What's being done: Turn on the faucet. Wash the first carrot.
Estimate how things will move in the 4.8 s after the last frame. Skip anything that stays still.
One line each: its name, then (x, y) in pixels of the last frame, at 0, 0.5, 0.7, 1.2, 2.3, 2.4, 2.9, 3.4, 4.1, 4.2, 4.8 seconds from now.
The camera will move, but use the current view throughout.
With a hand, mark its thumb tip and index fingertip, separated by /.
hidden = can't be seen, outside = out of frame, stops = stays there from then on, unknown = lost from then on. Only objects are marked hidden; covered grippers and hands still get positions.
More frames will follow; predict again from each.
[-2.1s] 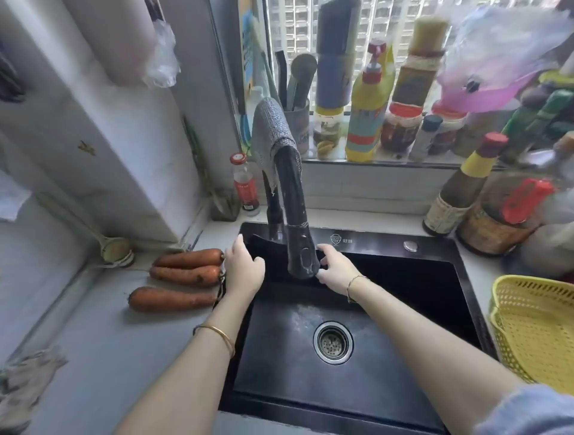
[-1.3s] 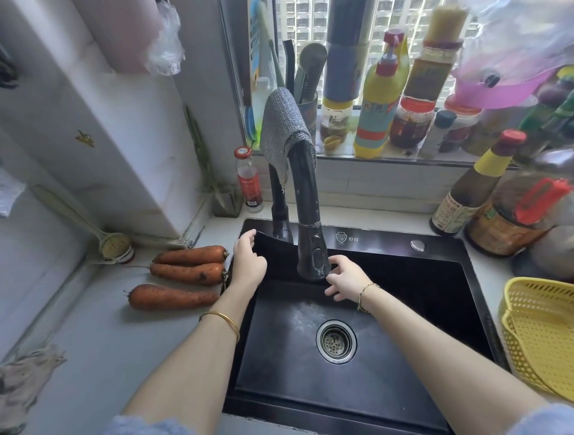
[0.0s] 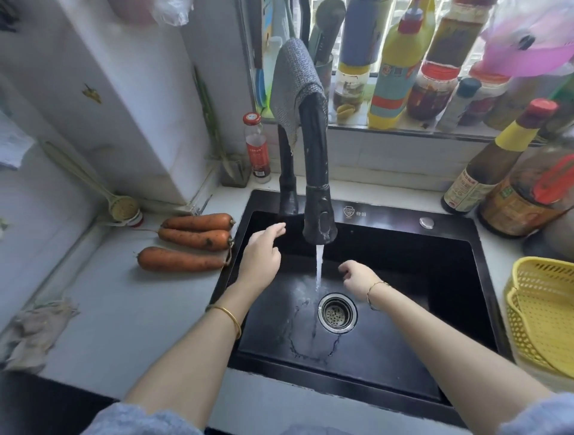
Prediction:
large orange carrot: (180, 261) (179, 262) (178, 263) (237, 280) (338, 318) (338, 317) (341, 315) (326, 298) (311, 293) (316, 290) (317, 280)
left hand: (266, 253)/(282, 225) (199, 280)/(193, 266) (195, 273)/(196, 264) (260, 283)/(257, 271) (300, 265)/(321, 270) (307, 269)/(319, 271) (308, 263)/(323, 270) (290, 255)/(306, 265) (290, 257)/(303, 270) (305, 255)/(315, 272) (323, 290)/(325, 278)
right hand: (351, 280)/(341, 268) (329, 329)/(325, 335) (322, 329)/(320, 335) (343, 317)/(338, 306) (332, 278)/(324, 303) (331, 279)/(327, 308) (327, 282)/(332, 299) (315, 300)/(327, 307) (315, 301)/(308, 304) (317, 289)/(312, 299) (327, 282)/(314, 288)

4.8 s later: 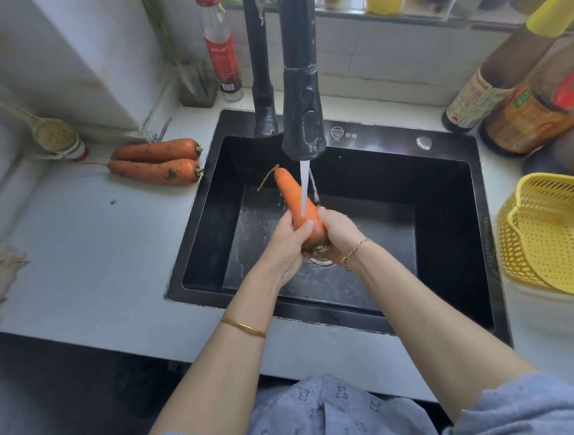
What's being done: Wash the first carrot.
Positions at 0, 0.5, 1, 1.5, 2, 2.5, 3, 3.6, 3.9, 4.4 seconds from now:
large orange carrot: (301, 209) (303, 206) (290, 209) (285, 201) (288, 200) (286, 198) (288, 206) (286, 194) (287, 193) (286, 188)
left hand: (309, 221)/(310, 208) (309, 220)/(308, 207) (308, 197)/(294, 208) (297, 190)/(289, 207) (299, 192)/(290, 202) (300, 190)/(294, 200) (313, 194)/(290, 206) (304, 192)/(280, 195) (304, 190)/(280, 193) (303, 184)/(279, 185)
right hand: (313, 211)/(298, 219) (320, 208)/(306, 220) (309, 204)/(298, 220) (311, 203)/(309, 207) (321, 202)/(319, 212) (299, 221)/(307, 207) (306, 221)/(305, 218) (308, 213)/(307, 212) (307, 212)/(308, 210) (304, 223)/(302, 206)

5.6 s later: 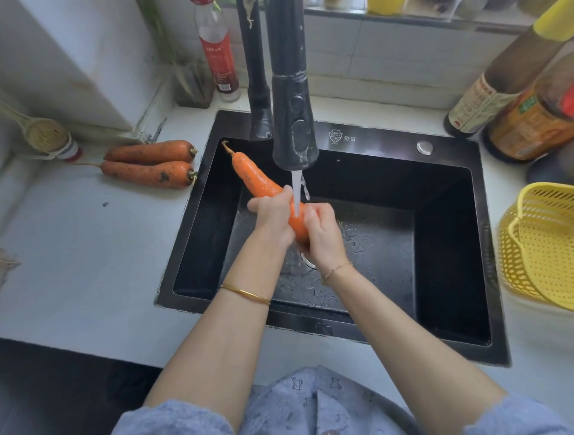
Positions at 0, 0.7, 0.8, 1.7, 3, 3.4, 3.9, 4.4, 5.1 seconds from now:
left hand: (289, 195)/(271, 202) (283, 188)/(260, 193) (285, 189)/(261, 192) (292, 191)/(267, 185) (295, 192)/(274, 186) (287, 184)/(274, 191) (274, 188)/(273, 198) (273, 185)/(271, 196) (275, 187)/(276, 197)
right hand: (305, 206)/(302, 211) (301, 224)/(294, 207) (302, 218)/(295, 206) (304, 223)/(301, 209) (308, 225)/(298, 214) (308, 234)/(301, 209) (301, 226)/(297, 206) (300, 213)/(293, 204) (305, 215)/(295, 206)

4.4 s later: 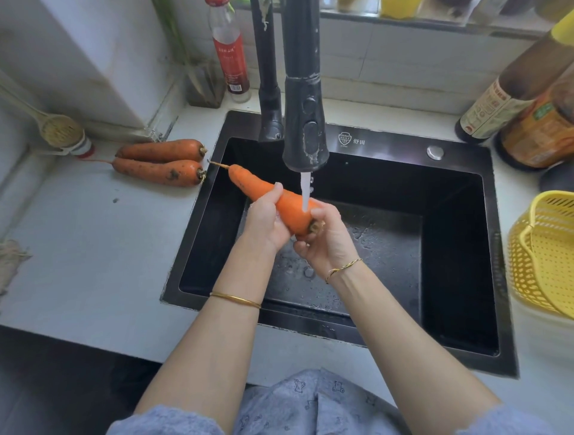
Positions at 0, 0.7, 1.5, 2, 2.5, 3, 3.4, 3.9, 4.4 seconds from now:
large orange carrot: (274, 199) (276, 201) (279, 201) (282, 203) (286, 208) (284, 203) (286, 200) (287, 198) (289, 194)
left hand: (281, 185)/(278, 196) (283, 188)/(283, 198) (285, 188)/(295, 199) (282, 187)/(287, 201) (293, 192)/(293, 202) (299, 191)/(280, 198) (293, 198)/(284, 200) (302, 197)/(298, 202) (310, 193)/(298, 198)
right hand: (308, 215)/(301, 205) (312, 216)/(302, 207) (317, 214)/(311, 207) (312, 214)/(316, 212) (311, 214)/(321, 212) (309, 217)/(317, 214) (305, 217)/(309, 211) (310, 225)/(302, 219) (311, 227)/(304, 219)

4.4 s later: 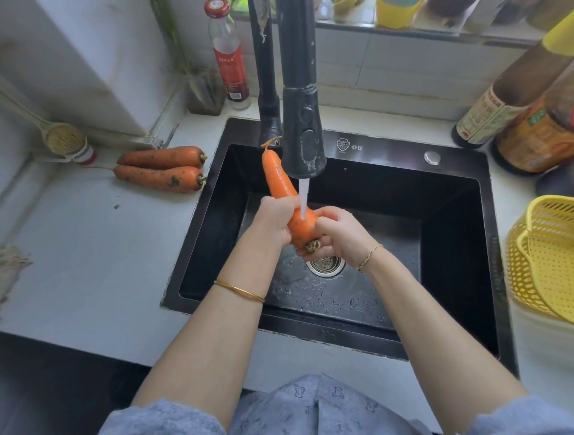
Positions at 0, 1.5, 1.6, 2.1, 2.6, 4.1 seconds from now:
large orange carrot: (288, 199) (293, 206) (292, 206) (284, 208) (275, 206) (282, 207)
left hand: (309, 198)/(297, 204) (309, 210)/(287, 203) (309, 210)/(287, 204) (304, 210)/(278, 206) (294, 199)/(266, 206) (302, 211)/(291, 204)
right hand: (310, 232)/(303, 224) (295, 236)/(295, 227) (298, 236)/(296, 229) (310, 237)/(294, 226) (308, 236)/(296, 214) (306, 206)/(306, 212)

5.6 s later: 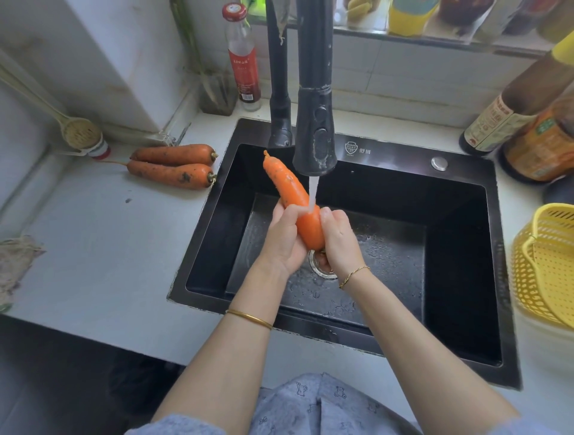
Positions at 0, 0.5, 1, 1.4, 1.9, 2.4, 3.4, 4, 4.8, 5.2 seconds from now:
large orange carrot: (297, 200) (307, 201) (308, 201) (306, 199) (305, 196) (308, 196) (288, 191) (289, 191) (295, 188) (295, 188)
left hand: (311, 214)/(305, 191) (326, 227)/(319, 195) (327, 231)/(315, 192) (324, 230)/(314, 192) (322, 232)/(315, 194) (322, 234)/(318, 194) (309, 200)/(298, 194) (302, 201)/(297, 198) (307, 205)/(300, 192) (310, 217)/(302, 187)
right hand: (326, 206)/(321, 223) (333, 205)/(315, 228) (333, 205)/(317, 229) (333, 203)/(313, 226) (328, 199)/(313, 222) (333, 198)/(313, 225) (311, 216)/(305, 222) (314, 223)/(304, 224) (316, 227)/(300, 227) (319, 221)/(301, 228)

